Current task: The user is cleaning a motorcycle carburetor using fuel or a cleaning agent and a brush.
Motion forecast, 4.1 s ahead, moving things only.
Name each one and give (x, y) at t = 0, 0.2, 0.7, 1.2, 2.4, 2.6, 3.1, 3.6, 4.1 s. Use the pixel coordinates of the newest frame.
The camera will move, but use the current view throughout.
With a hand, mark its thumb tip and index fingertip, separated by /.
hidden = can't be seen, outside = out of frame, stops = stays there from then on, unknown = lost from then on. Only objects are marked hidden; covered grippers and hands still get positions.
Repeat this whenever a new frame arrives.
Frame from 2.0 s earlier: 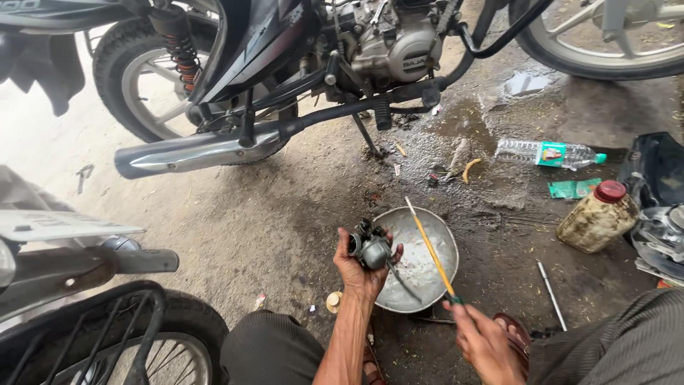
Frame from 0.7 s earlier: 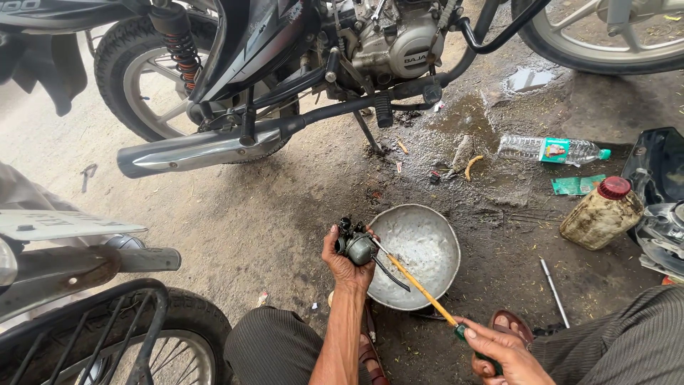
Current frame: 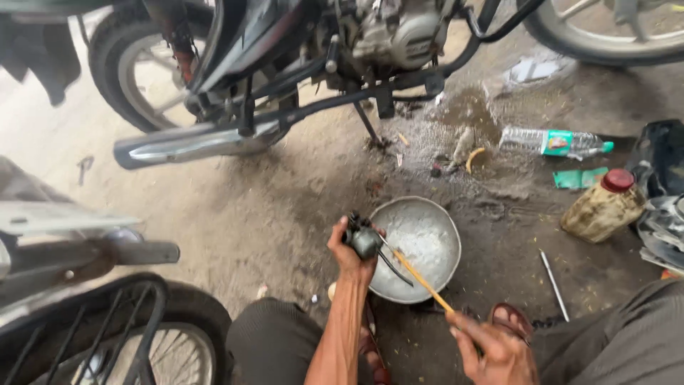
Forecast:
grey metal carburetor body: (358, 233) (355, 237) (361, 237) (357, 241) (360, 242) (362, 241) (362, 241) (375, 240) (370, 237)
long yellow screwdriver with green handle: (424, 284) (422, 293) (424, 295) (407, 311) (413, 313) (409, 315) (448, 346) (456, 355) (456, 355)
metal float bowl with black hose: (366, 244) (363, 249) (368, 249) (364, 254) (367, 254) (368, 254) (368, 252) (381, 253) (382, 247)
left hand: (341, 222)/(355, 222) (340, 225)/(352, 222) (347, 224)/(361, 223) (343, 226)/(359, 225) (347, 225)/(364, 224) (348, 225)/(366, 225) (351, 227)/(361, 226) (360, 225)/(376, 224) (359, 223)/(369, 226)
right hand: (459, 338)/(456, 319) (455, 332)/(466, 315) (447, 332)/(452, 332) (414, 322)/(411, 331) (414, 321)/(414, 331) (413, 326)/(411, 329) (438, 338)/(448, 345) (399, 247)/(399, 254) (386, 252)/(389, 244)

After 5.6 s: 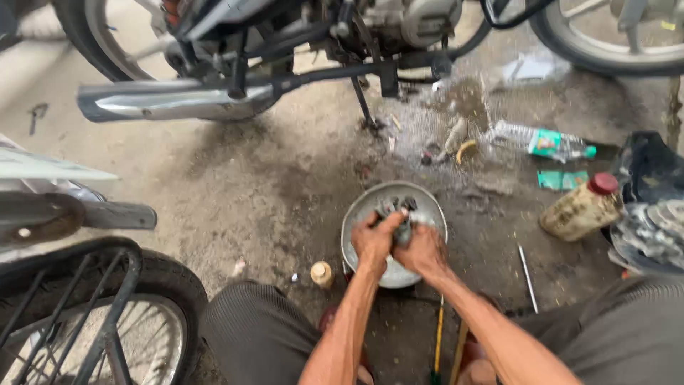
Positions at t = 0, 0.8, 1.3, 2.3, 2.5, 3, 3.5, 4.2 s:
grey metal carburetor body: (395, 217) (352, 211) (349, 208) (365, 223) (377, 237) (387, 250) (387, 247) (385, 244)
white plastic carburetor float: hidden (360, 213) (360, 217) (375, 223) (382, 242) (391, 253) (389, 251) (387, 248)
left hand: (403, 216)/(396, 215) (335, 195)/(354, 200) (332, 195)/(349, 201) (352, 201)/(374, 217) (374, 207)/(381, 230) (394, 220)/(383, 249) (388, 216)/(392, 244) (385, 212)/(395, 241)
right hand: (399, 245)/(405, 242) (392, 258)/(399, 228) (409, 244)/(406, 224) (396, 309)/(393, 295) (409, 274)/(402, 264) (425, 255)/(407, 242) (414, 241)/(408, 228) (408, 242)/(409, 230)

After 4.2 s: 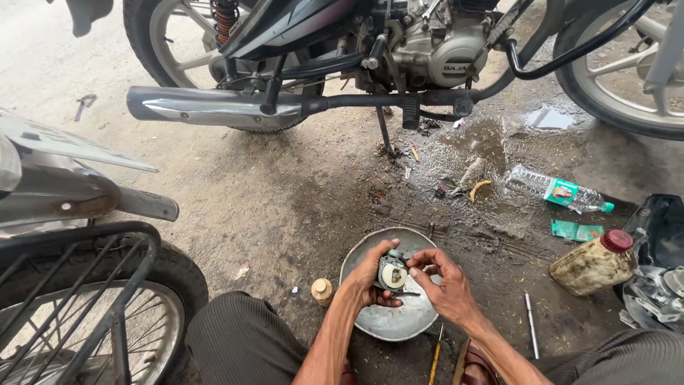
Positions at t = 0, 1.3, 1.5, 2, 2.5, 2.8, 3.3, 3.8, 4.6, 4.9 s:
grey metal carburetor body: (392, 271) (379, 259) (360, 253) (356, 238) (373, 237) (363, 243) (384, 252) (353, 241) (378, 248) (375, 250)
long yellow screwdriver with green handle: (434, 367) (434, 367) (434, 367) (434, 367) (434, 381) (446, 374) (484, 308) (446, 329) (422, 325) (423, 320)
white plastic carburetor float: (393, 275) (413, 260) (408, 276) (397, 308) stops
left hand: (396, 239)/(402, 269) (370, 236)/(388, 255) (352, 232)/(364, 244) (348, 215)/(356, 223) (358, 215)/(381, 228) (346, 223)/(375, 236) (360, 240)/(393, 242) (328, 236)/(362, 227) (354, 234)/(377, 229) (349, 240)/(380, 235)
right hand: (415, 272)/(417, 260) (407, 265)/(414, 252) (404, 283)/(411, 271) (417, 298)/(417, 284) outside (438, 384)/outside (448, 283)/(450, 291) (442, 371)/(439, 354) (415, 333)/(399, 340) (424, 316)/(392, 316)

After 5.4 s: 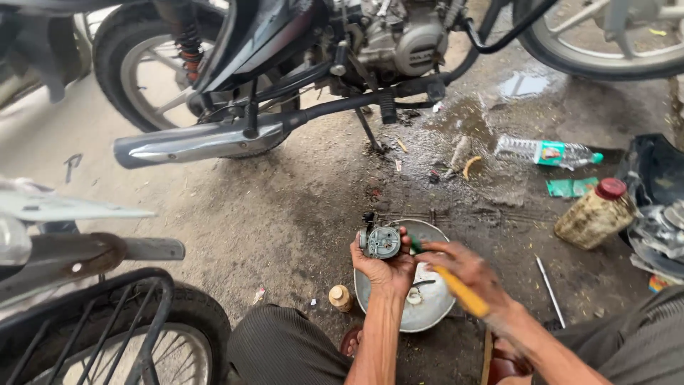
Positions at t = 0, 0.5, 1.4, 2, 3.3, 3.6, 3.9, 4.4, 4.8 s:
grey metal carburetor body: (382, 241) (350, 238) (351, 239) (346, 242) stops
long yellow screwdriver with green handle: (462, 291) (421, 295) (452, 303) (424, 319) (421, 322) (421, 319) stops
left hand: (355, 236)/(383, 227) (329, 239)/(364, 226) (328, 234)/(360, 222) (321, 234)/(339, 221) (317, 240)/(325, 224) (327, 233)/(329, 224) stops
right hand: (437, 275)/(418, 258) (462, 328)/(450, 301) (505, 325)/(489, 307) (469, 370)/(453, 337) (472, 359)/(465, 354) (463, 358)/(467, 356) (460, 351)/(468, 339) (471, 356)/(480, 352) (475, 351)/(482, 346)

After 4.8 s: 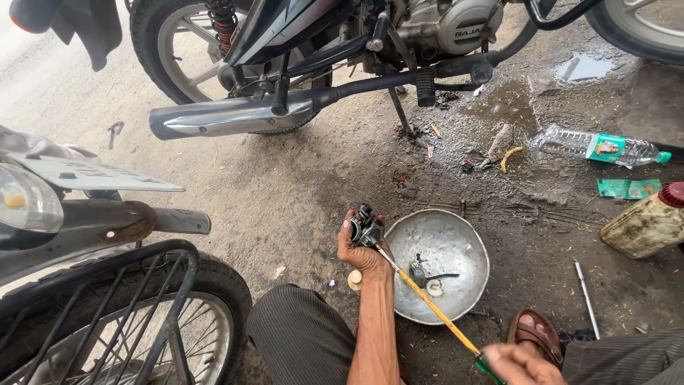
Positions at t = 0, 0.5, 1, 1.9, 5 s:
right hand: (495, 355)/(502, 350) (494, 357)/(505, 352) (488, 360)/(493, 360) (482, 355)/(482, 350) (474, 372)/(475, 371)

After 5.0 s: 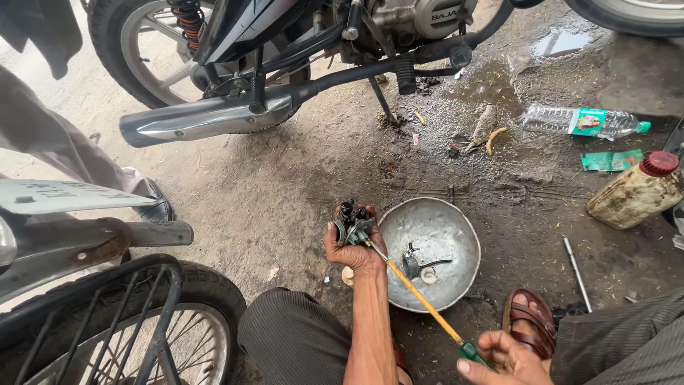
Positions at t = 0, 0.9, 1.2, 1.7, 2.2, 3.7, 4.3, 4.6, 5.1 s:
grey metal carburetor body: (354, 227) (361, 227) (356, 226) (359, 226) (372, 224) (386, 230) (389, 219) (370, 212) (413, 243)
long yellow screwdriver with green handle: (424, 303) (427, 312) (458, 308) (442, 344) (446, 337) stops
small beige plastic bottle: (347, 276) (347, 276) (347, 276) (347, 276) (347, 276) (347, 276) (342, 269) (415, 243) (467, 228)
left hand: (328, 226)/(338, 210) (337, 225)/(348, 210) (332, 222)/(345, 209) (337, 219)/(346, 212) (346, 215)/(358, 208) (367, 213)/(380, 213) (363, 194)/(385, 201) (346, 194)/(375, 197) (396, 219)/(414, 230)
right hand: (468, 355)/(469, 354) (436, 316)/(433, 335) (447, 315)/(455, 319) (439, 348)/(442, 343) (445, 281)/(452, 274) (428, 259)/(432, 246) (348, 279)/(341, 266) (398, 237)/(399, 230) (458, 243)/(466, 212)

